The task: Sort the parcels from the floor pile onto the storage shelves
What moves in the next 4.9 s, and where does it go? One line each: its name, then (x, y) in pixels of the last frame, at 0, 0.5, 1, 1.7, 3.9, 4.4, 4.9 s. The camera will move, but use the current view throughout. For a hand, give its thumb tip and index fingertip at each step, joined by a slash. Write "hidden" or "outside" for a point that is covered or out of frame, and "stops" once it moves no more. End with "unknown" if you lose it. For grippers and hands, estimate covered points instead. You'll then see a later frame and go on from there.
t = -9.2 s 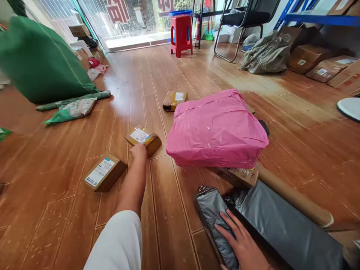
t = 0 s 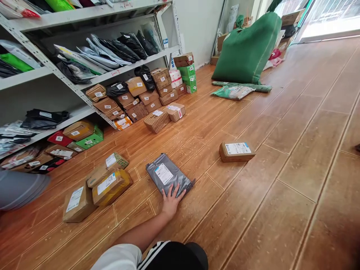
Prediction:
smaller gray plastic mailer: (168, 176) (154, 145) hidden hidden (149, 139) stops
larger gray plastic mailer: hidden hidden hidden hidden (236, 237) (214, 196) (211, 197)
left hand: (175, 199)/(185, 190) (170, 158)/(172, 153) (234, 187)/(245, 187) outside outside/(233, 227) (201, 202)/(208, 194) (195, 194)/(202, 189)

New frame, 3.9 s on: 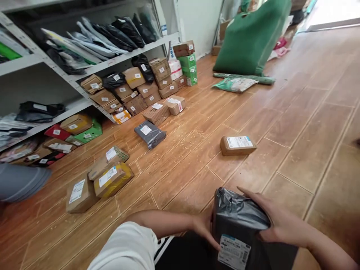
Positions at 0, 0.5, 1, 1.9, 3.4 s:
larger gray plastic mailer: (239, 229) (216, 189) (213, 189) (210, 188) (176, 131)
left hand: (222, 264)/(234, 217) (202, 195)/(209, 186) (196, 187)/(202, 182) (199, 199)/(197, 184) (177, 148)/(178, 150)

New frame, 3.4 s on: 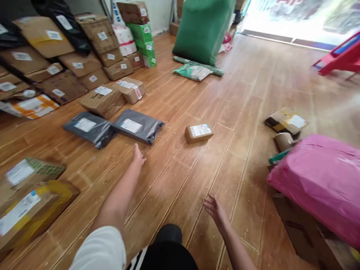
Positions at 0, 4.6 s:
left hand: (141, 145)/(143, 147) (193, 36)/(197, 39)
right hand: (214, 195)/(209, 196) (227, 11)/(224, 19)

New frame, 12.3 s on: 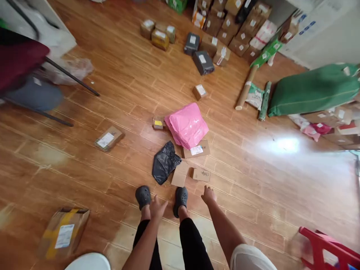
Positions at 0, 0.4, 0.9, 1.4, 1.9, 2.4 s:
large pink plastic parcel: (187, 125) (187, 125) (187, 125) (187, 125) (181, 130) (197, 110)
brown hfp box: (201, 175) (200, 172) (191, 174) (146, 170) stops
plain flat cardboard box: (180, 174) (183, 167) (171, 175) hidden hidden hidden
right hand: (202, 196)/(204, 187) (200, 176)/(200, 167) (191, 181)/(197, 167) (147, 176)/(140, 163) (165, 144)/(163, 137) (185, 137)/(183, 130)

